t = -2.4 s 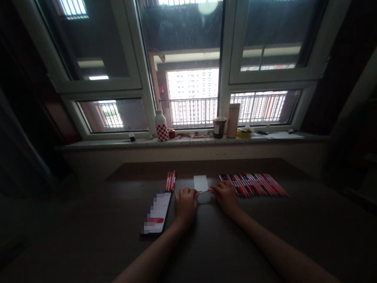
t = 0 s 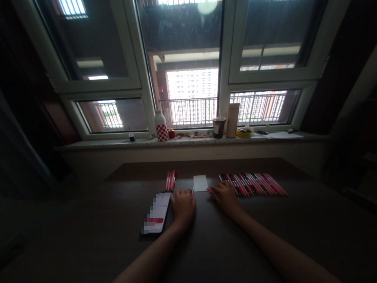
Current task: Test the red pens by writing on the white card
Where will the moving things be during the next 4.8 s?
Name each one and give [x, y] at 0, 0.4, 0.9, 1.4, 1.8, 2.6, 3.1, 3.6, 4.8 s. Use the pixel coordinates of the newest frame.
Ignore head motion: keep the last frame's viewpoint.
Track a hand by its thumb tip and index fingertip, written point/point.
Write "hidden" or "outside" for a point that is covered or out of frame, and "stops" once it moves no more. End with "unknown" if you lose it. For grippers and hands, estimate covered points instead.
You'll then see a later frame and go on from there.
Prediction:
left hand: [192, 195]/[192, 194] [193, 196]/[191, 193] [201, 200]/[201, 193] [202, 201]/[203, 194] [202, 201]/[205, 196] [203, 201]/[205, 195] [202, 201]/[204, 196] [202, 201]/[204, 196] [206, 203]/[207, 195]

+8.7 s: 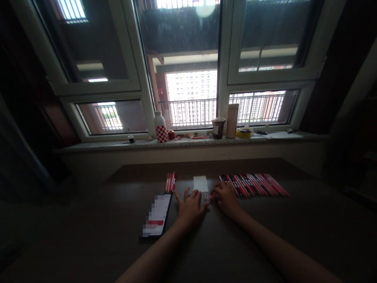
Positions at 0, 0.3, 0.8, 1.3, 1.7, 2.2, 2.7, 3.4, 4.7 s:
thin pen ink refill: hidden hidden hidden [194, 190] [195, 191] [202, 190] stops
left hand: [208, 202]/[203, 193] [207, 202]/[202, 193] [199, 198]/[197, 191] [193, 197]/[194, 194] [193, 196]/[195, 191] [196, 194]/[199, 193] [200, 196]/[203, 196] [198, 195]/[201, 194] [190, 194]/[194, 190]
right hand: [218, 195]/[212, 195] [216, 197]/[211, 198] [217, 198]/[211, 198] [216, 198]/[209, 197] [220, 198]/[209, 190] [216, 193]/[209, 187] [210, 196]/[207, 194] [210, 197]/[205, 195] [213, 194]/[209, 193]

